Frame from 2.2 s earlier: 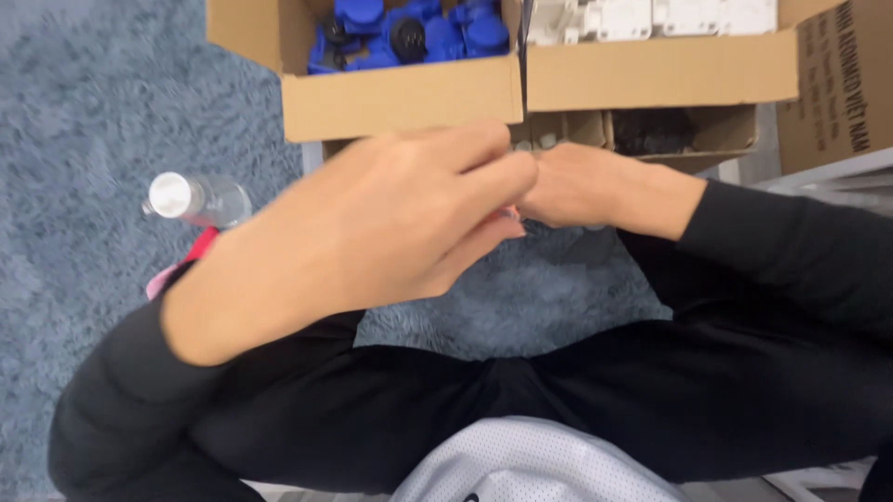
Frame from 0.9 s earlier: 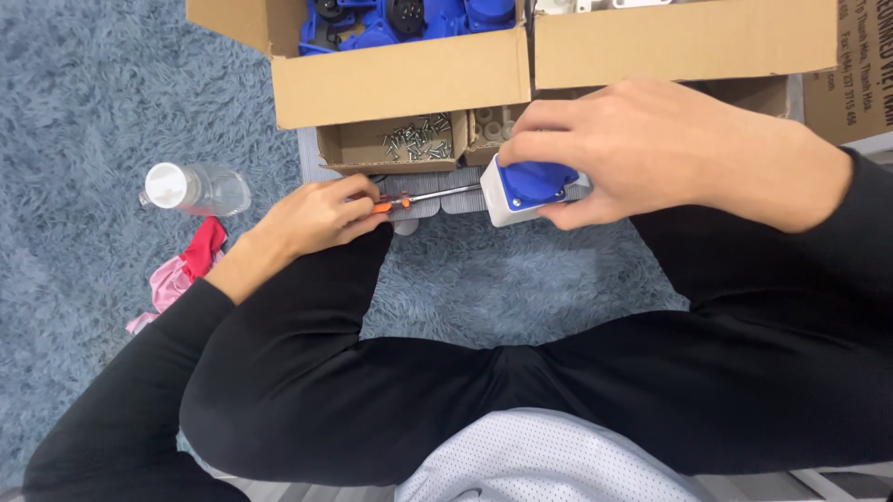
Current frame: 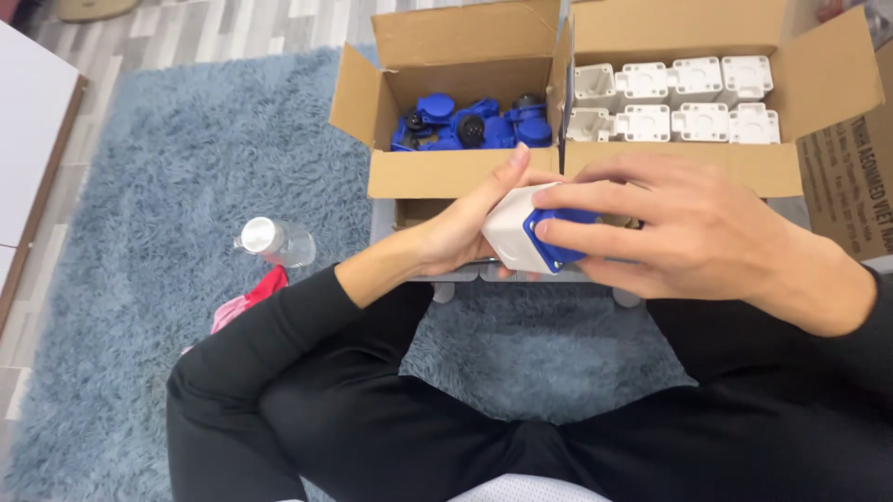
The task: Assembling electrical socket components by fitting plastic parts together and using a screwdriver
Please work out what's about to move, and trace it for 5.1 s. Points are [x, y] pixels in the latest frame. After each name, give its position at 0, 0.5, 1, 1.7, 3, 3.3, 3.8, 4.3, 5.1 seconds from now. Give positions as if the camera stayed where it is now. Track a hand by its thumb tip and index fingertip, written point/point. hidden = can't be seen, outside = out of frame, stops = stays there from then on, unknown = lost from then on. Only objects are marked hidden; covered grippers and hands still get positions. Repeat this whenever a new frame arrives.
assembled white socket box with blue lid: [539, 229] [530, 183] [553, 187] [548, 181] [558, 173] [561, 179] [556, 178] [564, 179] [563, 184]
left hand: [524, 148]/[584, 196] [532, 183]/[529, 136] [562, 230]/[540, 149] [543, 198]/[543, 141] [547, 218]/[538, 136] [552, 227]/[543, 136] [541, 222]/[533, 127] [551, 237]/[541, 137] [548, 238]/[543, 145]
right hand: [578, 243]/[551, 232] [568, 219]/[553, 116] [571, 211]/[561, 149] [581, 215]/[578, 100] [572, 208]/[564, 126] [574, 223]/[572, 130] [567, 236]/[569, 129] [571, 220]/[565, 129] [592, 205]/[568, 117]

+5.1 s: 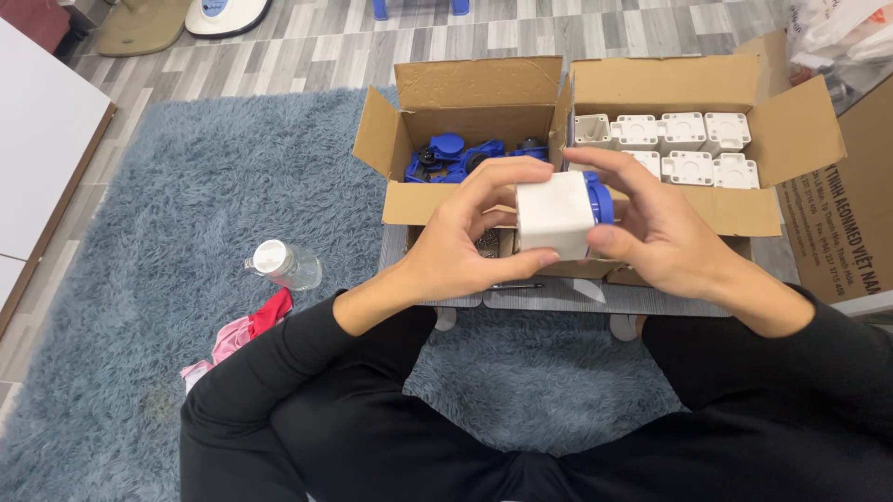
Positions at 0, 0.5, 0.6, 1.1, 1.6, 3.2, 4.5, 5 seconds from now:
left hand: [549, 261]/[546, 179] [543, 245]/[535, 156] [537, 235]/[532, 154] [518, 209]/[541, 173] [538, 266]/[532, 177] [432, 270]/[469, 242] [490, 173]/[488, 166] unknown
right hand: [588, 233]/[567, 157] [579, 251]/[575, 158] [578, 256]/[575, 159] [563, 253]/[561, 202] [571, 246]/[566, 217] unknown

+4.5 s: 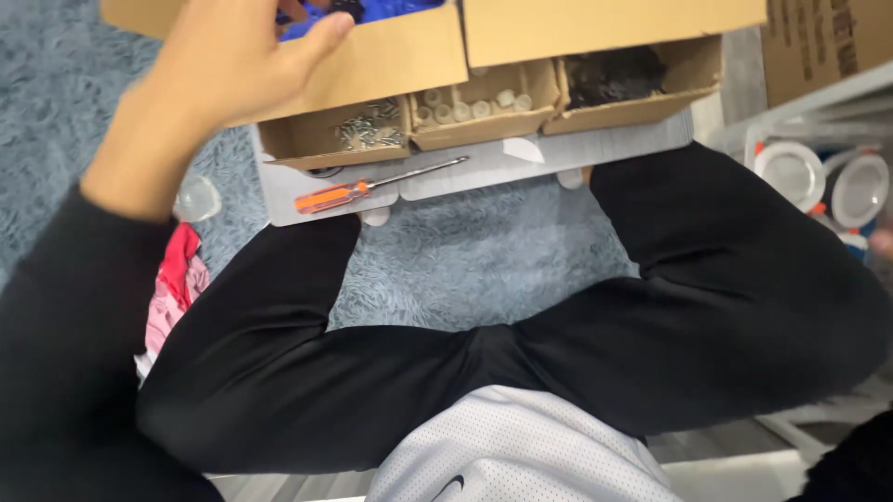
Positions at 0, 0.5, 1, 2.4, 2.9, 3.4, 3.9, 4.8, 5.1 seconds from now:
blue socket cover with black terminal core: hidden hidden hidden [377, 91] [371, 84] [375, 72] [369, 74] [362, 70] [375, 60]
black rubber gasket: hidden hidden hidden outside [437, 33] [376, 53] [367, 60] [358, 59] [373, 53]

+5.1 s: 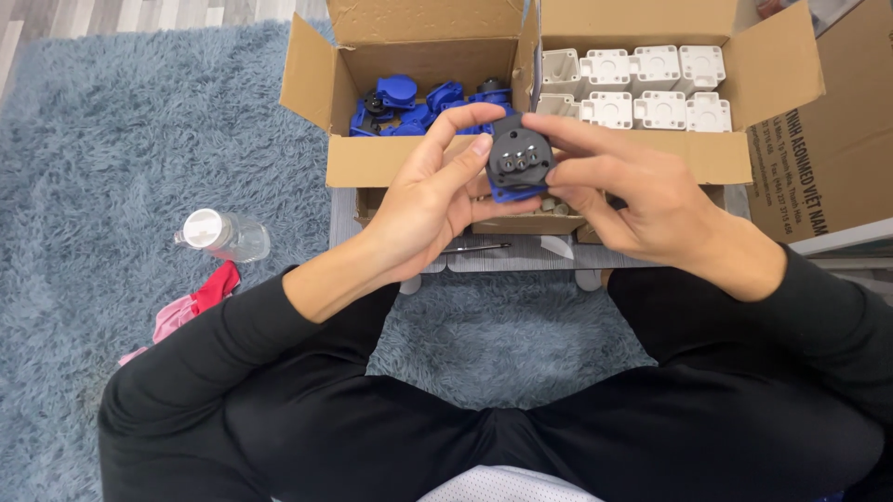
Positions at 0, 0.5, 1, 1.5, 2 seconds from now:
blue socket cover with black terminal core: [519, 162] [534, 150] [541, 147] [539, 157] [538, 169]
black rubber gasket: [519, 158] [534, 147] [540, 144] [539, 154] [536, 164]
left hand: [485, 141]/[503, 118] [499, 147]/[516, 106] [515, 180]/[522, 173] [526, 213]/[518, 201] [525, 225]/[513, 216]
right hand: [562, 187]/[549, 177] [561, 184]/[570, 160] [567, 185]/[577, 159] [574, 193]/[573, 170] [581, 207]/[571, 192]

